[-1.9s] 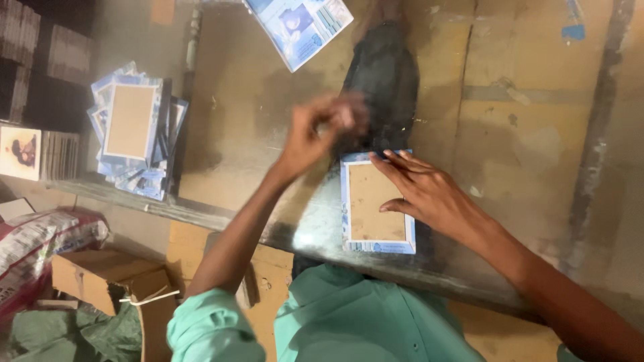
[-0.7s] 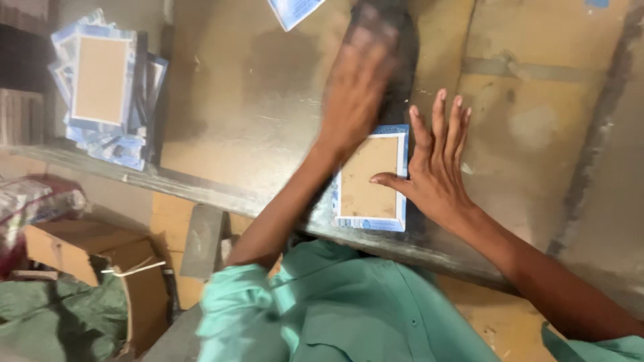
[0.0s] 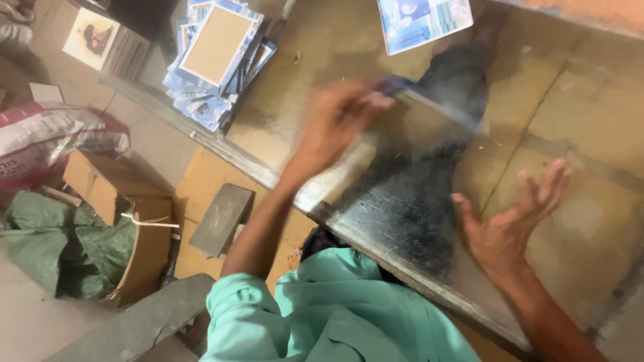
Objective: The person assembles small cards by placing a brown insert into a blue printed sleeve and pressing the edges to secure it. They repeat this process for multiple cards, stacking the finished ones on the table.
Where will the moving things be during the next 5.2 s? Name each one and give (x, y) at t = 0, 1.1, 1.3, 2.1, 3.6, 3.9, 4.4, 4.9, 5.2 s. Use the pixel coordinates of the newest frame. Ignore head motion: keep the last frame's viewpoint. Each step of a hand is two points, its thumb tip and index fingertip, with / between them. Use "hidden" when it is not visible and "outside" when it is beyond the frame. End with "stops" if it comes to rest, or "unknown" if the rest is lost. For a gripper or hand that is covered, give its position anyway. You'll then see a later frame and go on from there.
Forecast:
blue printed card with brown insert: (425, 115) (234, 68) stops
blue printed card with brown insert: (425, 18) (475, 10) (459, 158) (399, 220) (412, 157) (409, 154) (382, 161) (387, 190) (410, 180)
left hand: (366, 117)/(373, 105) (389, 29)/(388, 12) (386, 125)/(385, 102) (365, 214)/(406, 179) (401, 150)/(406, 135) (379, 155)/(358, 110) (374, 124)/(365, 132) (337, 146)/(364, 100) (390, 166)/(411, 149)
right hand: (454, 196)/(530, 167) (473, 207)/(556, 161) (476, 215)/(482, 176) (434, 225)/(428, 195) (414, 169)/(461, 119) (417, 168)/(467, 118) (377, 186)/(407, 147) (443, 215)/(457, 204) (433, 171)/(444, 150)

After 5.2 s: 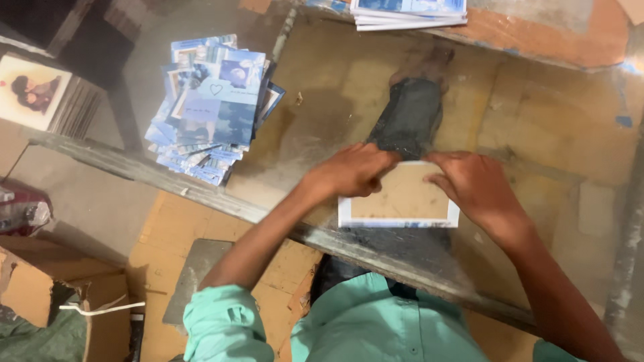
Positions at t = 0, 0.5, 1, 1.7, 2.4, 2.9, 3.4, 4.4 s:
blue printed card with brown insert: (399, 194) (402, 182) (395, 179) (397, 207) (383, 207) (374, 201) (390, 205) (392, 207)
left hand: (379, 184)/(396, 166) (378, 183)/(393, 163) (361, 156)/(361, 137) (370, 160)/(383, 170) (351, 145)/(362, 167) (348, 141)/(357, 151) (362, 136)/(378, 153) (363, 131)/(385, 153)
right hand: (426, 181)/(429, 162) (401, 192)/(400, 155) (389, 219)/(418, 157) (436, 150)/(421, 160) (421, 149)/(411, 152) (403, 152)/(400, 147) (427, 165)/(424, 152) (429, 170)/(432, 145)

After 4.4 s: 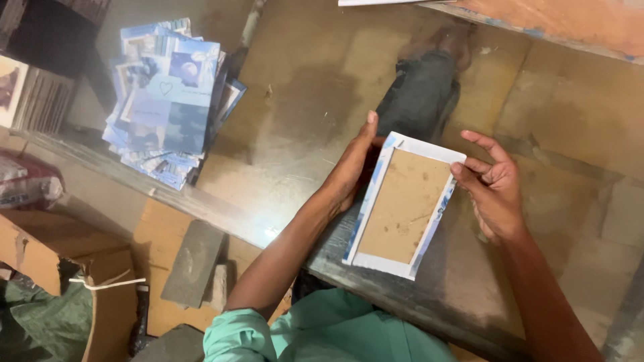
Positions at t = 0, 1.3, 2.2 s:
left hand: (376, 117)/(403, 142) (388, 156)/(390, 152) (400, 79)/(410, 51)
right hand: (454, 166)/(464, 133) (443, 179)/(454, 142) (403, 214)/(403, 175)

